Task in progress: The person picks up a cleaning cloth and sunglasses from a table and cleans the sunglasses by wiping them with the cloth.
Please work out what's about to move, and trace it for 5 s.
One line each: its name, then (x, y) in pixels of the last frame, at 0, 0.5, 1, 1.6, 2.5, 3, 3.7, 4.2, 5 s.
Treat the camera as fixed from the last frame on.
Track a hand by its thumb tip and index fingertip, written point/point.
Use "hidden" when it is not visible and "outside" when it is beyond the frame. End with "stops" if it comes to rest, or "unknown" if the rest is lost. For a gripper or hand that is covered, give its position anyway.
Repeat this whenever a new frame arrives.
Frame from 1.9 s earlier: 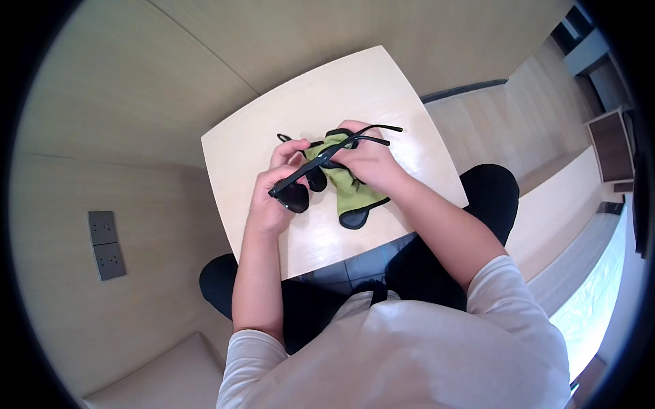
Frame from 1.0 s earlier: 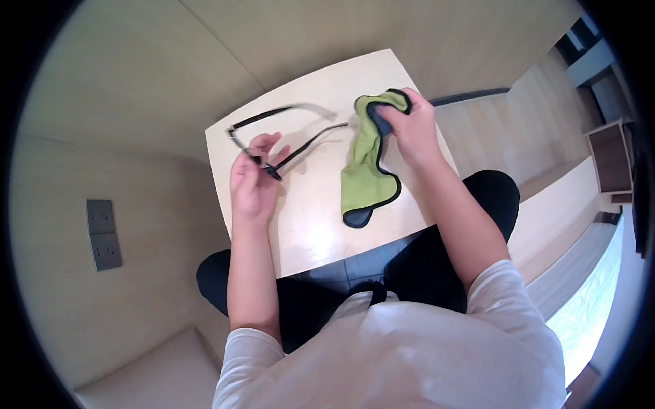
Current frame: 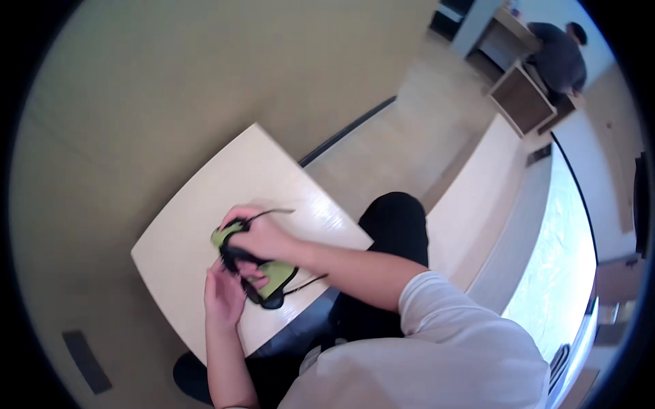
black sunglasses: (242, 276) (242, 286) (232, 293) (227, 291) (203, 299) (184, 288) (196, 268) (185, 266) (179, 273)
green and grey cleaning cloth: (256, 266) (256, 268) (250, 270) (252, 272) (249, 271) (253, 265) (249, 284) (242, 281) (229, 277)
left hand: (207, 266)/(239, 260) (211, 258)/(240, 270) (206, 255)/(236, 269) (201, 254)/(228, 259) (183, 265)/(196, 276) (157, 273)/(173, 273) (198, 272)/(187, 251) (176, 269)/(162, 248) (155, 317)/(160, 268)
right hand: (232, 243)/(225, 232) (232, 248)/(223, 239) (229, 251)/(225, 246) (229, 247)/(222, 243) (241, 233)/(227, 233) (244, 219)/(234, 209) (224, 259)/(211, 243) (224, 258)/(214, 243) (217, 223)/(186, 244)

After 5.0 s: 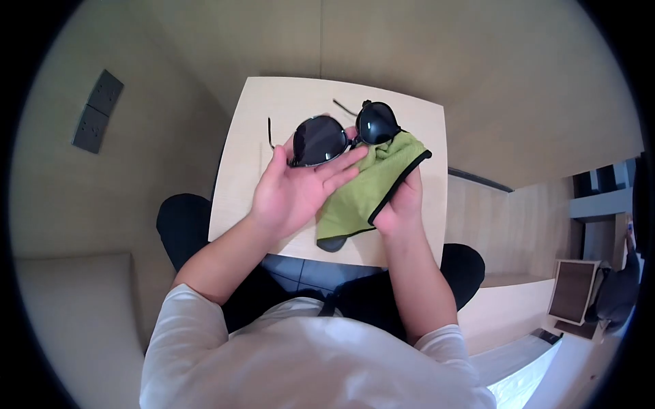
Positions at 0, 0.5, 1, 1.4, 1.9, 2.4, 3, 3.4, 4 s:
black sunglasses: (350, 137) (406, 214) (407, 252) (409, 282) (383, 271) (422, 273) (454, 256) (434, 299) (384, 222)
green and grey cleaning cloth: (370, 186) (407, 177) (389, 266) (404, 298) (357, 287) (410, 278) (442, 282) (457, 281) (379, 254)
left hand: (275, 141)/(325, 114) (311, 211)/(355, 256) (318, 370)/(295, 354) (268, 284)/(279, 178) (317, 278)/(335, 255) (388, 290)/(414, 259) (459, 272)/(414, 272) (422, 316)/(436, 266) (371, 218)/(355, 242)
right hand: (413, 143)/(370, 125) (483, 171)/(401, 107) (438, 231)/(412, 205) (429, 294)/(414, 204) (398, 287)/(401, 188) (431, 281)/(429, 255) (429, 285)/(425, 257) (464, 261)/(461, 219) (376, 266)/(382, 219)

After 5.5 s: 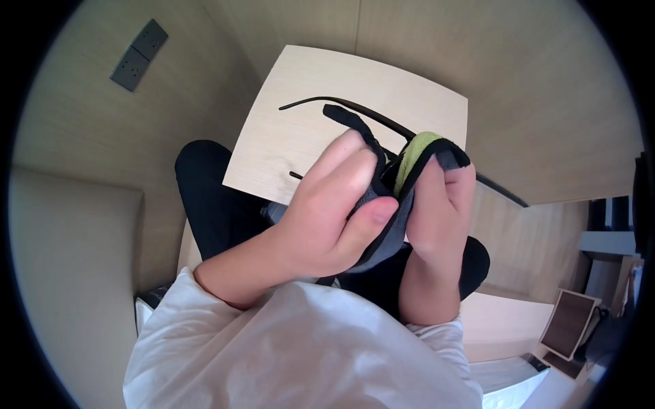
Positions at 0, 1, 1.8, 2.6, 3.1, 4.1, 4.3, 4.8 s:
black sunglasses: (389, 169) (377, 187) (333, 189) (350, 207) (381, 193) (316, 263) (328, 284) (418, 223)
green and grey cleaning cloth: (397, 189) (387, 182) (368, 202) (316, 134) (347, 201) (351, 218) (362, 234) (377, 244)
left hand: (391, 205)/(370, 179) (373, 199)/(358, 186) (315, 138)/(344, 144) (249, 111)/(301, 127) (356, 188)/(351, 167) (383, 201)/(380, 207) (390, 221)/(386, 225) (399, 233)/(400, 236)
right hand: (408, 153)/(395, 174) (406, 158)/(390, 179) (402, 206)/(393, 171) (419, 207)/(430, 178) (387, 200)/(394, 177) (383, 212)/(386, 191) (394, 219)/(400, 194) (437, 200)/(443, 178)

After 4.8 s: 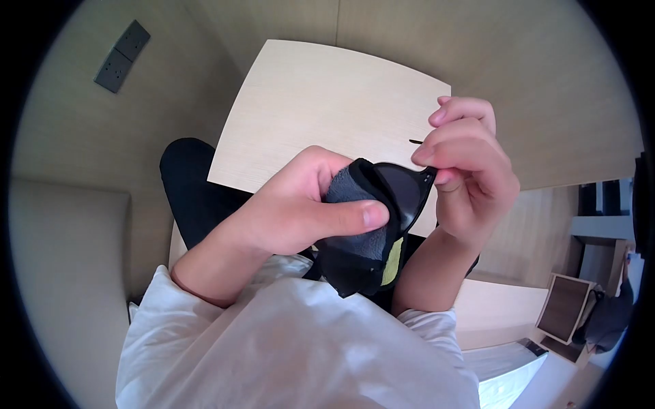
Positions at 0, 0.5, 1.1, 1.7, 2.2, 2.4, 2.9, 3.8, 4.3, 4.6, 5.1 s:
black sunglasses: (399, 199) (363, 256) (324, 243) (323, 251) (376, 208) (375, 204) (373, 188) (382, 259) (384, 173) (374, 164) (427, 192)
green and grey cleaning cloth: (358, 223) (366, 207) (356, 185) (353, 195) (341, 204) (334, 200) (350, 207) (377, 204) (361, 193) (347, 180) (357, 235)
left hand: (380, 210)/(381, 214) (391, 188)/(393, 185) (366, 141)/(380, 160) (360, 156)/(372, 170) (357, 184)/(365, 184) (359, 211)/(366, 186) (369, 219)/(365, 213) (406, 208)/(404, 201) (383, 193)/(395, 171) (357, 160)/(373, 156) (351, 210)/(381, 205)
right hand: (417, 174)/(422, 152) (391, 157)/(391, 140) (378, 150)/(383, 136) (385, 164)/(396, 147) (400, 170)/(410, 155) (408, 166)/(417, 152) (384, 169)/(382, 155) (383, 158)/(385, 146) (408, 143)/(413, 132) (395, 132)/(398, 122) (449, 109)/(445, 105)

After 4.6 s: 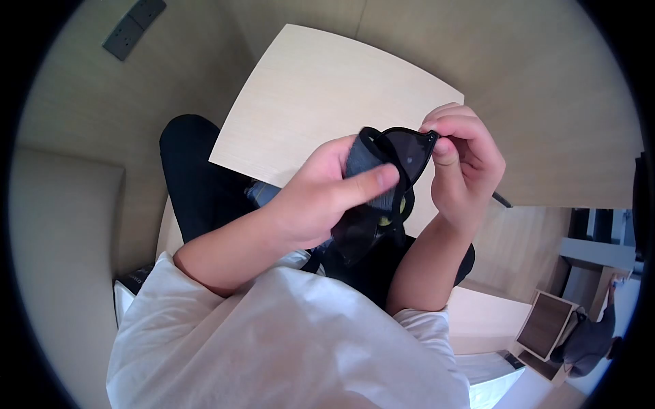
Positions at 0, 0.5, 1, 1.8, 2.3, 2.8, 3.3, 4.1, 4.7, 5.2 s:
black sunglasses: (402, 166) (446, 200) (426, 194) (399, 164) (399, 118) (385, 122) (394, 128) (391, 121) (402, 110) (468, 122)
green and grey cleaning cloth: (372, 179) (374, 235) (403, 230) (346, 175) (353, 156) (340, 150) (343, 147) (336, 154) (370, 164) (376, 172)
left hand: (388, 160)/(399, 158) (373, 210)/(399, 207) (405, 222)/(426, 196) (352, 157)/(356, 156) (365, 138)/(364, 136) (349, 103)/(368, 117) (340, 90)/(363, 109) (343, 104)/(356, 112) (391, 158)/(385, 153) (403, 168)/(400, 158)
right hand: (428, 137)/(431, 127) (479, 122)/(474, 117) (451, 122)/(451, 116) (459, 167)/(478, 119) (384, 138)/(387, 128) (366, 144)/(377, 123) (369, 148)/(381, 110) (404, 128)/(361, 116) (418, 120)/(383, 126) (479, 123)/(462, 121)

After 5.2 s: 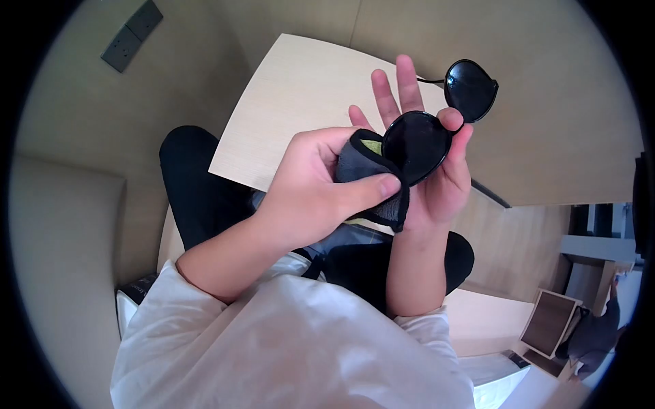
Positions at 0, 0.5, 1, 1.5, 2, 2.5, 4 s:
black sunglasses: (455, 127) (421, 119) (422, 131) (466, 138) (411, 127) (436, 126) (381, 92)
green and grey cleaning cloth: (368, 179) (377, 164) (365, 164) (375, 182) (366, 164) (375, 179) (319, 117)
left hand: (394, 174)/(392, 165) (401, 151)/(398, 148) (373, 116)/(392, 122) (395, 163)/(398, 164) (392, 129)/(397, 129) (356, 91)/(393, 125) (339, 85)/(345, 89)
right hand: (467, 127)/(449, 127) (441, 126)/(387, 97) (421, 146)/(384, 108) (476, 148)/(451, 124) (421, 136)/(370, 95) (327, 271)/(389, 91) (394, 95)/(377, 87)

